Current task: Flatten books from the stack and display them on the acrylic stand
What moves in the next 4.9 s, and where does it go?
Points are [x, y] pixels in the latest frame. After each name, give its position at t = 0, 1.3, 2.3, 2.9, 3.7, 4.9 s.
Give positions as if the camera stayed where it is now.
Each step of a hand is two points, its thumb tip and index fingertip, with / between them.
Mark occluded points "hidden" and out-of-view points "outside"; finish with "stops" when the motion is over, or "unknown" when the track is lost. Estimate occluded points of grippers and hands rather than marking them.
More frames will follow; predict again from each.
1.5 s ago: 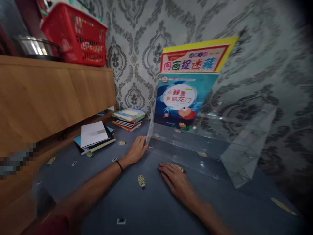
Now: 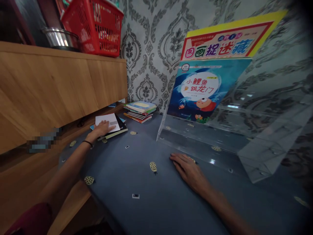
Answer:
white Vatti manual booklet: [108, 123] [128, 151] [156, 180] [154, 182] [149, 182] [144, 172]
left hand: [114, 126]/[109, 124] [130, 166]/[133, 156] [149, 165]/[149, 154] [142, 157]/[145, 156] [118, 171]/[125, 174] [116, 176]/[126, 178]
right hand: [174, 162]/[167, 160] [174, 163]/[167, 160] [155, 178]/[154, 165] [144, 172]/[146, 160] [133, 179]/[125, 173] [137, 161]/[138, 152]

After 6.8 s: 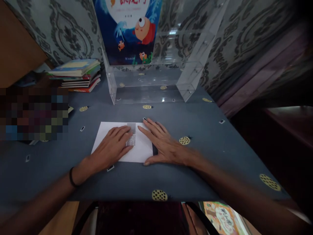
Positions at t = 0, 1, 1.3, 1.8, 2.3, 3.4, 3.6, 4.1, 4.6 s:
white Vatti manual booklet: [123, 142] [124, 142] [124, 139] [118, 135] [119, 143] [120, 143] [120, 143] stops
left hand: [133, 145]/[134, 135] [129, 161]/[135, 147] [114, 157]/[137, 148] [104, 121]/[103, 115] [102, 123]/[106, 116] [104, 125]/[105, 111] [104, 124]/[106, 113] [111, 123]/[118, 116] [123, 123]/[133, 118]
right hand: [143, 167]/[137, 127] [148, 120]/[145, 113] [153, 120]/[143, 116] [151, 119]/[139, 116] [123, 132]/[114, 128] [109, 135]/[110, 119] [120, 134]/[120, 119] [129, 133]/[130, 118] [132, 152]/[122, 149]

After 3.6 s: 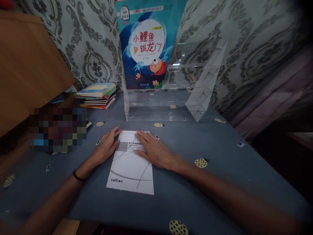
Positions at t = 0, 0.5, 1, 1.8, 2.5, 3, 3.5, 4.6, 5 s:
left hand: [118, 140]/[120, 129] [125, 139]/[132, 133] [135, 140]/[145, 135] [135, 140]/[144, 130] [145, 185]/[158, 177] [124, 140]/[134, 132] [116, 134]/[124, 126] [120, 139]/[125, 134] [121, 142]/[127, 136]
right hand: [133, 151]/[133, 135] [143, 150]/[142, 135] [147, 171]/[137, 167] [147, 137]/[142, 138] [149, 139]/[144, 136] [147, 140]/[142, 138] [118, 156]/[111, 152] [142, 217]/[125, 203] [139, 157]/[135, 143]

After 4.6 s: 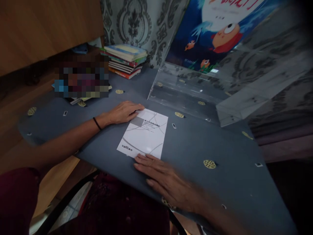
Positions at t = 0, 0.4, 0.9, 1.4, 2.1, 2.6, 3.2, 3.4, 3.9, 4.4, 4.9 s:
white Vatti manual booklet: [145, 134] [143, 138] [144, 138] [148, 134] [145, 128] [159, 107] outside [229, 16] [200, 38] [195, 49] [197, 48]
left hand: [138, 113]/[144, 109] [138, 116]/[144, 112] [139, 114]/[147, 106] [147, 120]/[151, 115] [146, 106]/[150, 103] [151, 92]/[152, 95] outside [193, 18]/[201, 12] [177, 37]/[182, 33] [171, 43]/[172, 42] [171, 44]/[171, 48]
right hand: [146, 181]/[132, 165] [152, 135]/[151, 121] [153, 126]/[156, 116] [154, 126]/[157, 116] [165, 120]/[161, 110] [183, 104]/[174, 107] [294, 4]/[271, 15] [264, 22]/[247, 33] [229, 45]/[215, 51] [218, 57]/[209, 61] [223, 57]/[220, 58]

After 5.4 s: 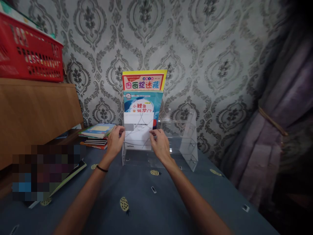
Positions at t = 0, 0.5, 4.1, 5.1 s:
right hand: [151, 135]/[148, 133] [152, 135]/[148, 133] [110, 195]/[106, 197] [102, 210]/[98, 214]

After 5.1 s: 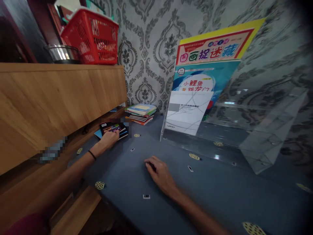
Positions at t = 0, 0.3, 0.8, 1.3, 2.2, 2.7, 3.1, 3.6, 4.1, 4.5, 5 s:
black book with pink spine: [112, 129] [140, 152] [150, 158] [164, 167] [159, 161] stops
left hand: [115, 138]/[117, 136] [147, 169]/[150, 164] [159, 175]/[164, 174] [150, 159]/[152, 153] [138, 159]/[147, 152] [138, 156]/[146, 154] [138, 156]/[147, 152] [138, 155]/[146, 152] [138, 155]/[146, 150] [138, 155]/[146, 149] [140, 162]/[147, 148]
right hand: [146, 163]/[142, 164] [158, 153]/[148, 158] [163, 166]/[168, 158] [186, 174]/[185, 164] [141, 173]/[136, 167] [139, 173]/[132, 166] [138, 174]/[132, 166] [138, 173]/[133, 165] [137, 172]/[134, 162] [137, 169]/[136, 159] [139, 166]/[137, 157]

